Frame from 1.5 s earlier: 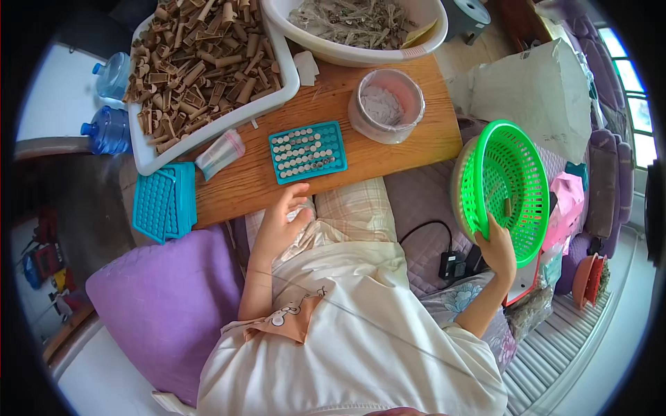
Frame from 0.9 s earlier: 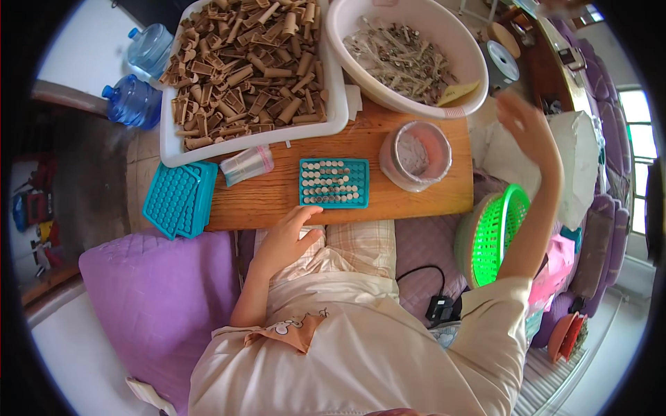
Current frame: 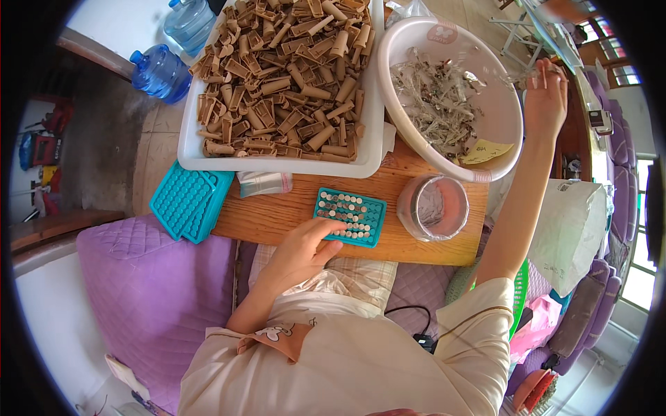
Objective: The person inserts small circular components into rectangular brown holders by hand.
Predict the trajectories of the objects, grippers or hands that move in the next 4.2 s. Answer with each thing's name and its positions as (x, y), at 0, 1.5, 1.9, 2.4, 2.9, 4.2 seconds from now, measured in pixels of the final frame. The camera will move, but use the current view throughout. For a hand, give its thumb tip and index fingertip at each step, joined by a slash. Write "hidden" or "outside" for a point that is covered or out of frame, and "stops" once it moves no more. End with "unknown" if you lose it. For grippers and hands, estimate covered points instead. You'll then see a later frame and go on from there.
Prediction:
LED wire string with circuit board: (533, 71) (330, 248) (333, 248) (357, 208) (363, 217) (332, 258)
brown plastic holder shell: hidden hidden hidden hidden (324, 197) (326, 254)
left hand: (337, 243)/(341, 228) (334, 258)/(330, 236) (331, 256)/(322, 237) (295, 115)/(286, 105) (319, 191)/(351, 189) (328, 274)/(334, 241)
right hand: (550, 73)/(548, 66) (343, 253)/(336, 245) (341, 252)/(336, 243) (360, 211)/(367, 203) (363, 226)/(372, 220) (347, 279)/(341, 267)

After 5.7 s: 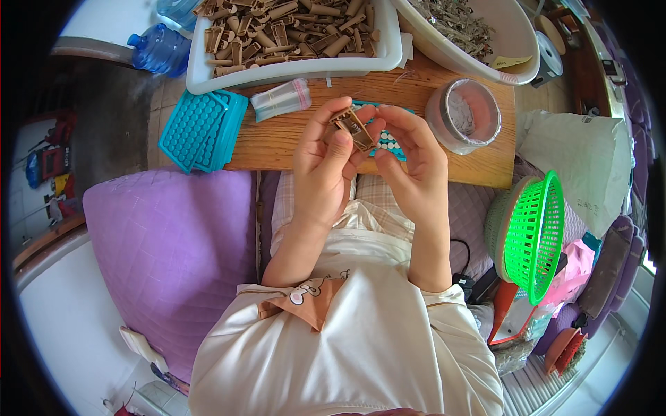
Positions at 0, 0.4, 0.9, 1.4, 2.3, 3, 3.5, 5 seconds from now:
LED wire string with circuit board: (355, 131) (360, 139) (340, 140) (353, 150) (355, 151) (348, 154) (363, 154) (277, 151)
brown plastic holder shell: (353, 129) (359, 137) (339, 141) (353, 152) (355, 154) (348, 155) (363, 157) (277, 154)
silver button battery: hidden hidden hidden hidden (391, 129) (349, 150) hidden hidden
left hand: (342, 129)/(347, 101) (364, 145)/(358, 120) (340, 141)/(338, 117) (353, 152)/(354, 127) (357, 149)/(362, 132) (348, 148)/(359, 137) (364, 157)/(370, 140) (271, 145)/(280, 132)
right hand: (381, 148)/(384, 113) (370, 147)/(369, 116) (399, 122)/(400, 110) (385, 135)/(391, 124) (391, 139)/(396, 131) (402, 138)/(401, 128) (377, 154)/(380, 146) (240, 60)/(256, 51)

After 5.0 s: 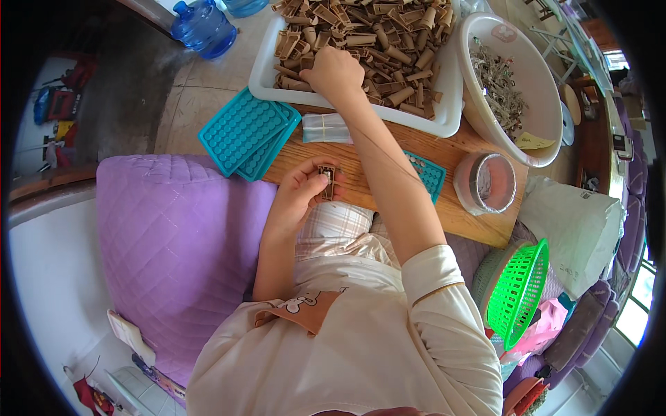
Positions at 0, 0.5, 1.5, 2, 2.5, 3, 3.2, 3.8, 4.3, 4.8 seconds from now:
LED wire string with circuit board: (327, 181) (341, 159) (397, 167) (425, 173) (416, 188) (407, 202) (404, 207) (401, 228) (410, 235) hidden
brown plastic holder shell: (327, 183) (341, 161) (421, 188) (424, 206) (405, 178) (385, 172) (400, 176) (406, 189) (416, 199) (425, 197)
brown plastic cover shell: hidden (432, 78) (427, 190) (426, 199) (407, 177) (388, 172) (402, 175) (407, 189) (418, 200) (426, 198)
small clear plastic tab: hidden hidden hidden hidden hidden hidden (487, 167) (427, 178) (426, 187) (436, 186)
left hand: (325, 174)/(333, 162) (331, 155)/(340, 135) (426, 205)/(426, 174) (443, 222)/(434, 189) (410, 191)/(415, 170) (379, 164)/(394, 148) (392, 174)/(400, 155) (390, 173)/(415, 176) (409, 186)/(422, 190) (419, 185)/(432, 180)
right hand: (302, 73)/(319, 69) (440, 84)/(427, 72) (418, 206)/(431, 185) (410, 211)/(420, 192) (419, 209)/(420, 194) (480, 175)/(479, 167) (489, 171)/(487, 161) (437, 179)/(434, 176) (437, 186)/(434, 182) (442, 186)/(444, 177)

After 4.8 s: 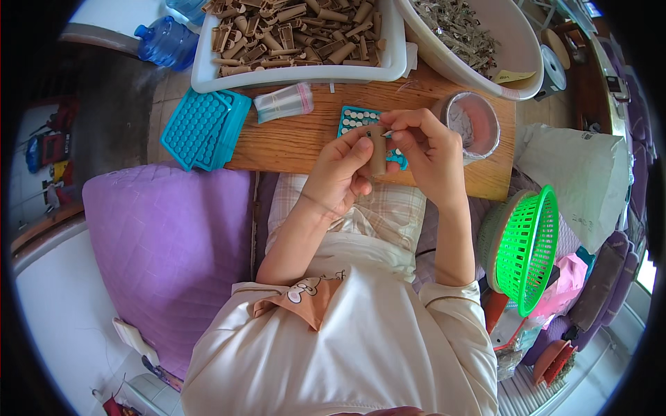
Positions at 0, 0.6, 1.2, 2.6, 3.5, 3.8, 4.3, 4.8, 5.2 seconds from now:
brown plastic holder shell: (377, 149) (381, 142) (404, 181) hidden hidden hidden hidden hidden hidden
brown plastic cover shell: (379, 149) (384, 140) (407, 184) hidden hidden hidden hidden hidden hidden
brown plastic holder shell: hidden hidden hidden hidden (318, 58) (331, 80) (326, 92) (361, 128) (366, 146)
LED wire string with circuit board: hidden hidden hidden hidden hidden hidden (505, 22) (380, 133) (380, 150)
left hand: (363, 135)/(385, 130) (386, 148)/(389, 130) (401, 230)/(379, 171) (291, 34)/(278, 31) (335, 48)/(344, 51) (347, 71)/(358, 76) (338, 87)/(354, 86) (374, 147)/(361, 100) (380, 178)/(366, 120)
right hand: (396, 133)/(394, 122) (412, 127)/(413, 116) (433, 174)/(400, 156) (549, 227)/(551, 221) outside outside (514, 12)/outside (390, 136)/(396, 129) (390, 159)/(397, 148)

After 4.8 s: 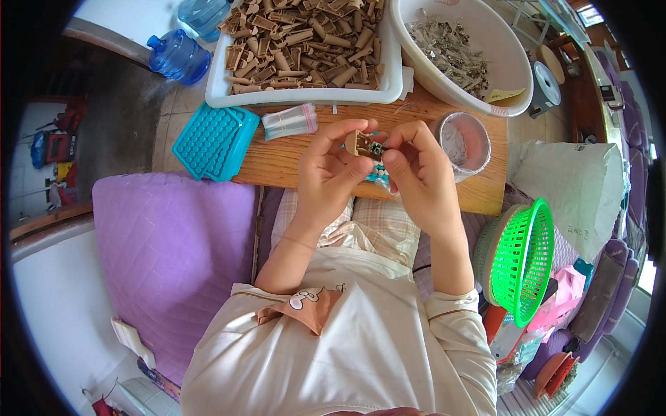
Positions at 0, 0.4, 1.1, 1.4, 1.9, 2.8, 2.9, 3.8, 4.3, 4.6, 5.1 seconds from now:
brown plastic holder shell: (359, 145) (363, 161) (365, 164) (365, 164) (360, 163) (354, 165) (355, 170) (352, 180) (352, 195) (343, 194) (352, 190)
LED wire string with circuit board: (376, 150) (376, 164) (368, 170) (368, 169) (363, 165) (354, 167) (355, 172) (352, 180) (351, 194) (343, 193) (351, 188)
silver button battery: hidden hidden hidden hidden hidden hidden hidden (377, 171) (351, 191) (344, 190) hidden
left hand: (370, 161)/(360, 120) (376, 189)/(364, 138) (369, 186)/(371, 140) (360, 169)/(373, 139) (347, 159)/(364, 142) (358, 175)/(355, 150) (355, 176)/(354, 153) (352, 178)/(355, 162) (351, 189)/(361, 179) (344, 188)/(354, 178) (352, 192)/(360, 177)
right hand: (385, 152)/(390, 146) (384, 171)/(390, 162) (382, 186)/(381, 175) (381, 187)/(375, 172) (374, 184)/(388, 160) (358, 174)/(362, 157) (360, 181)/(360, 164) (381, 174)/(384, 163) (393, 140)/(389, 132) (393, 146)/(385, 136) (364, 191)/(362, 186)

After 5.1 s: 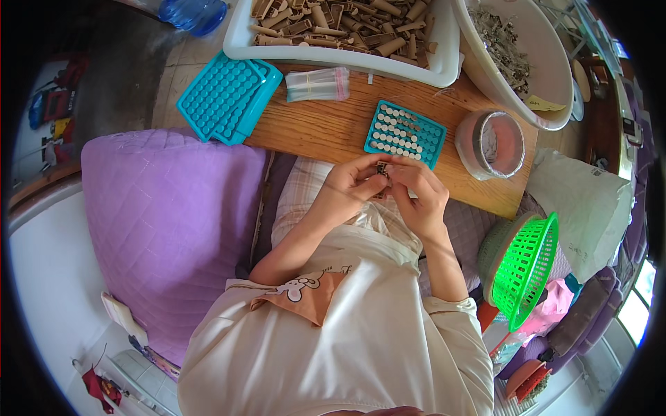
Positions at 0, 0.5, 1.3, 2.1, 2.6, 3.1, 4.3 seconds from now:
brown plastic holder shell: (383, 173) (363, 175) (375, 172) (388, 191) (351, 168) (345, 162) (389, 151)
LED wire string with circuit board: (383, 171) (363, 174) (375, 168) (361, 167) (351, 166) (345, 159) (381, 118)
brown plastic cover shell: hidden hidden hidden hidden hidden outside (398, 154)
silver button battery: (386, 170) (365, 168) hidden hidden hidden hidden hidden
left hand: (384, 176)/(393, 159) (364, 167)/(374, 159) (377, 173)/(383, 153) (388, 199)/(392, 182) (355, 168)/(368, 156) (348, 155)/(354, 136) (395, 165)/(393, 132)
right hand: (397, 177)/(398, 172) (427, 132)/(428, 125) (390, 174)/(391, 164) (400, 193)/(399, 177) (368, 21)/(364, 10) outside (397, 168)/(403, 155)

